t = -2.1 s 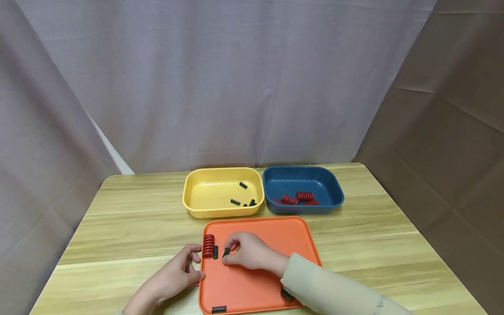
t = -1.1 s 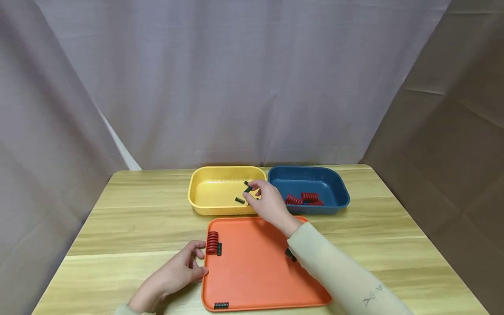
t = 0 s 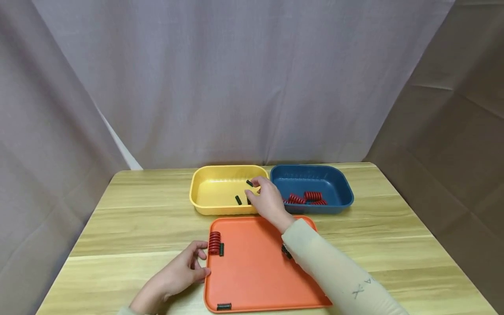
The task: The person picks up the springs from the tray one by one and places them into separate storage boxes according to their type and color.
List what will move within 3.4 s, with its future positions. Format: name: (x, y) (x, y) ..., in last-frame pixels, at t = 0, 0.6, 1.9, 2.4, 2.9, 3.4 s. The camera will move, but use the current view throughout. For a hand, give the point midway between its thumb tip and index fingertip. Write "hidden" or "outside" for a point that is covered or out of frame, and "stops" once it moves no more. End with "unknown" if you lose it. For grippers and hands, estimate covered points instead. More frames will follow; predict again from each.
small black spring: (221, 249) (221, 249) (221, 249) (222, 248) (227, 237) (247, 196)
right hand: (256, 186) (252, 201) (230, 248) (230, 249) (236, 238) (253, 197)

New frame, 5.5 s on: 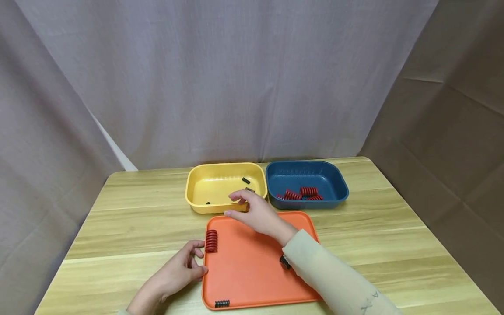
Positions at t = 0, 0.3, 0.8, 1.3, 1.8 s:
large red spring: (211, 241) (211, 241) (211, 241) (212, 240) (230, 229)
right hand: (236, 205) (226, 225) (221, 242) (221, 242) (238, 228)

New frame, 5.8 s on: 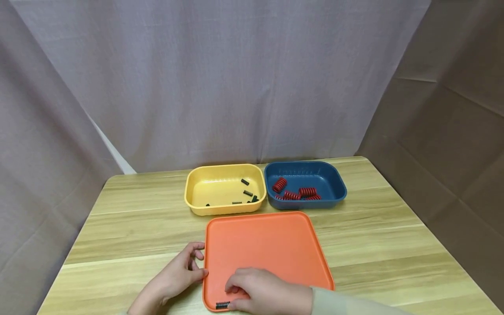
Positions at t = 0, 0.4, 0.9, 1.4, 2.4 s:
small black spring: (223, 305) (222, 305) (226, 297) (239, 282) (250, 194)
right hand: (237, 299) (232, 302) (236, 298) (249, 281) (256, 197)

